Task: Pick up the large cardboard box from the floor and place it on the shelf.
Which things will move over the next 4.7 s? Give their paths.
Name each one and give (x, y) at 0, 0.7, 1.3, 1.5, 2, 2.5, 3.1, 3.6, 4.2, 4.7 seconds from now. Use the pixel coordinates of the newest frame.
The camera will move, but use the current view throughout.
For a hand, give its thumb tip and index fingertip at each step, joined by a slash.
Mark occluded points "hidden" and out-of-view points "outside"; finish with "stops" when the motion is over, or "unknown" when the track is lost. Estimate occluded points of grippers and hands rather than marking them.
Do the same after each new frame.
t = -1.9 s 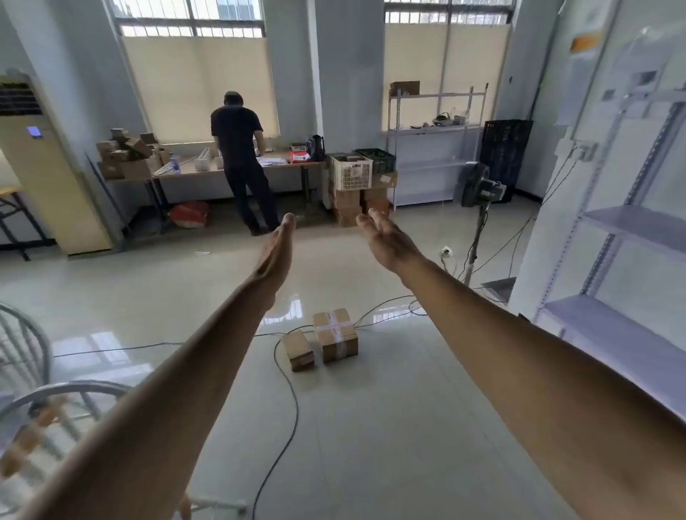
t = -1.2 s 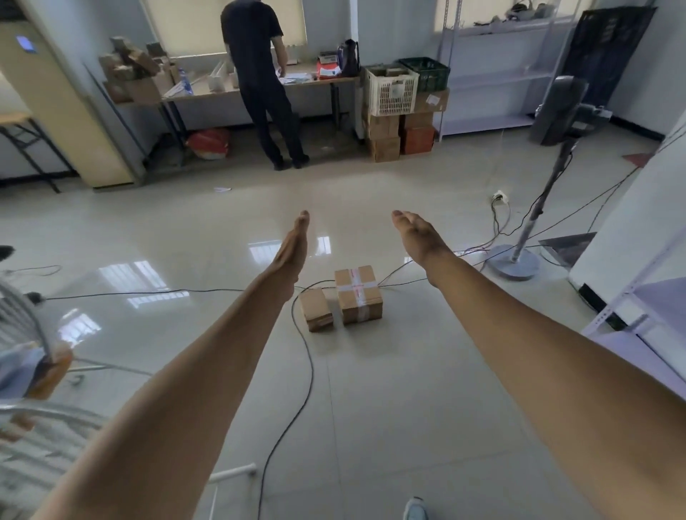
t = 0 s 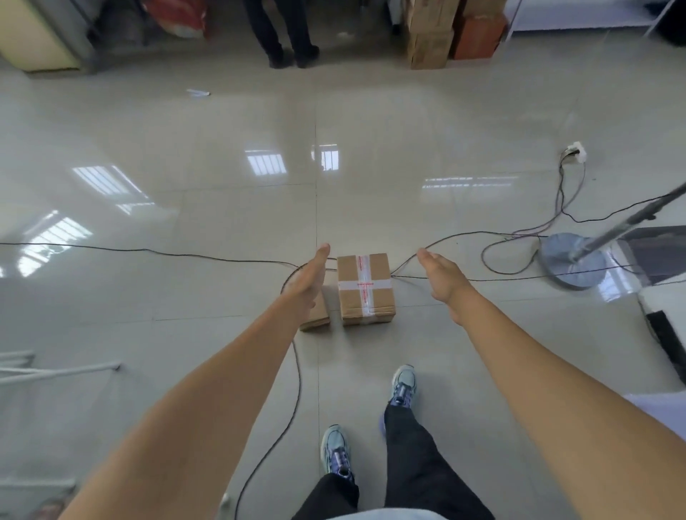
large taped cardboard box: (366, 287) (366, 287) (366, 287) (366, 288) (363, 279) (363, 206) (385, 85) (388, 56) (385, 68) (413, 48)
left hand: (328, 237)/(321, 256) (347, 246)/(343, 257) (340, 272)/(348, 277) (339, 271)/(347, 283) (328, 261)/(343, 274) (312, 194)/(328, 208) (295, 69)/(326, 80) (269, 13)/(325, 44) (260, 6)/(320, 39) outside/(352, 22)
right hand: (420, 248)/(420, 252) (406, 240)/(405, 248) (390, 262)/(390, 274) (393, 262)/(387, 278) (396, 252)/(384, 265) (414, 164)/(397, 183) (487, 38)/(442, 54) outside/(463, 23) outside/(455, 22) outside/(490, 15)

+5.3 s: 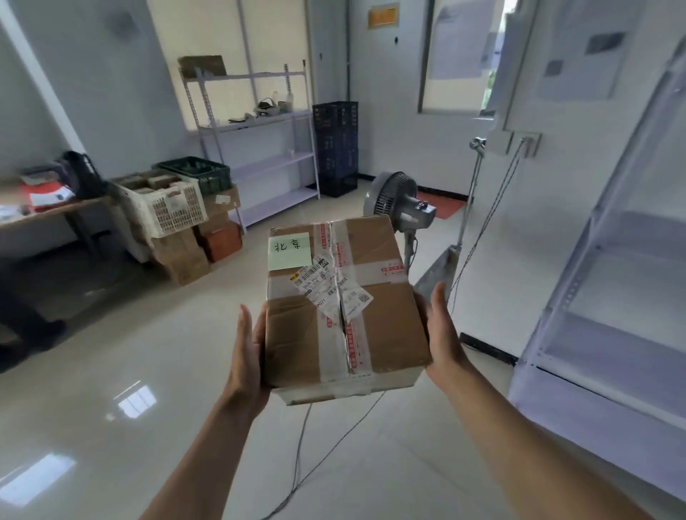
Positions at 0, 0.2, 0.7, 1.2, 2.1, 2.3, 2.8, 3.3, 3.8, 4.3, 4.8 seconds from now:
large taped cardboard box: (345, 309) (433, 308) outside outside outside outside outside outside outside outside outside
left hand: (246, 306)/(287, 299) (335, 291)/(371, 290) (584, 295)/(616, 304) outside outside outside outside outside outside outside outside
right hand: (437, 284)/(392, 287) (535, 294)/(479, 291) outside outside outside outside outside outside outside outside outside

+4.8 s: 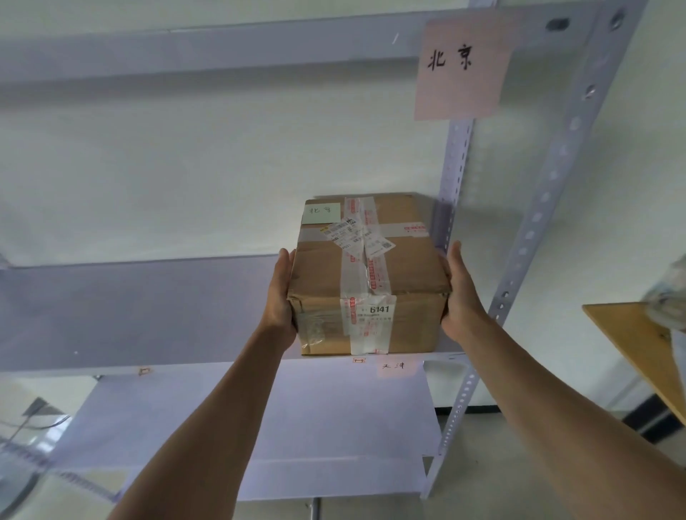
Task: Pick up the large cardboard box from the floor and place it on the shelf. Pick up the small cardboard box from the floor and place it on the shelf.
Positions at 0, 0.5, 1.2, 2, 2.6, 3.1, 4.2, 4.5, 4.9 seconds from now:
large taped cardboard box: (367, 274) (366, 274) (372, 291) hidden hidden hidden hidden hidden hidden
left hand: (286, 254)/(323, 257) (284, 253)/(321, 257) (143, 264)/(156, 261) unknown
right hand: (453, 244)/(414, 248) (451, 240)/(412, 247) (298, 187)/(296, 185) outside unknown

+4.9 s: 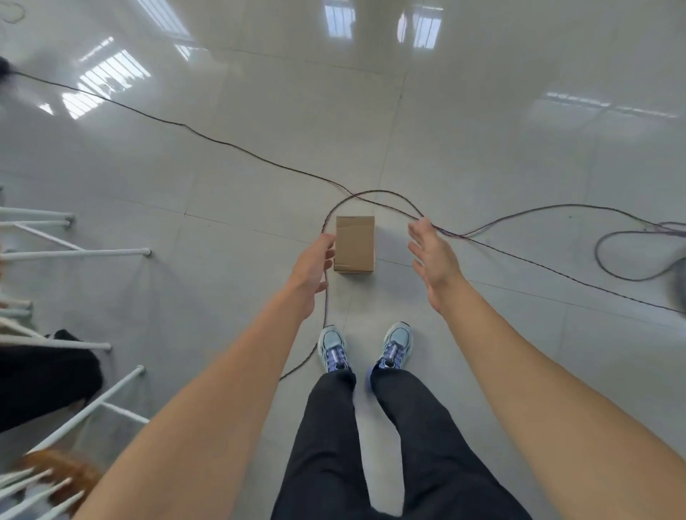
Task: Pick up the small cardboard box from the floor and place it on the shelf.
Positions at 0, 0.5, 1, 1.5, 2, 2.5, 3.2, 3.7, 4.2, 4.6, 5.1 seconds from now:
small cardboard box: (354, 244) (354, 244) (354, 244) (355, 238) (362, 182) (411, 64) outside hidden hidden hidden hidden
left hand: (335, 235)/(341, 245) (337, 230)/(340, 241) (336, 232)/(334, 241) (327, 220)/(338, 233) (309, 160)/(331, 175) (300, 21)/(357, 55) outside unknown
right hand: (420, 220)/(409, 225) (391, 225)/(388, 232) (378, 231)/(380, 240) (382, 217)/(368, 225) (413, 160)/(388, 173) outside/(485, 20) unknown

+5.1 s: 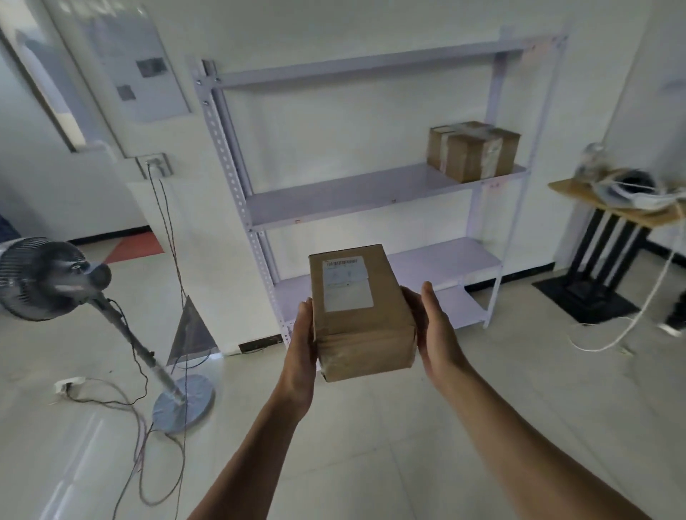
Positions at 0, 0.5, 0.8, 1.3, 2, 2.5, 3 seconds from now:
small cardboard box: (361, 312) (432, 263) (449, 243) (486, 227) (500, 221) (479, 225) (462, 234)
left hand: (307, 302)/(339, 296) (393, 247)/(415, 250) (415, 228)/(433, 233) (457, 213)/(460, 222) (480, 209)/(478, 223) (460, 221)/(460, 232) (446, 233)/(452, 241)
right hand: (423, 285)/(393, 288) (481, 249)/(455, 251) (492, 226)/(471, 233) (521, 211)/(501, 220) (524, 204)/(508, 217) (497, 215)/(488, 222) (479, 228)/(471, 233)

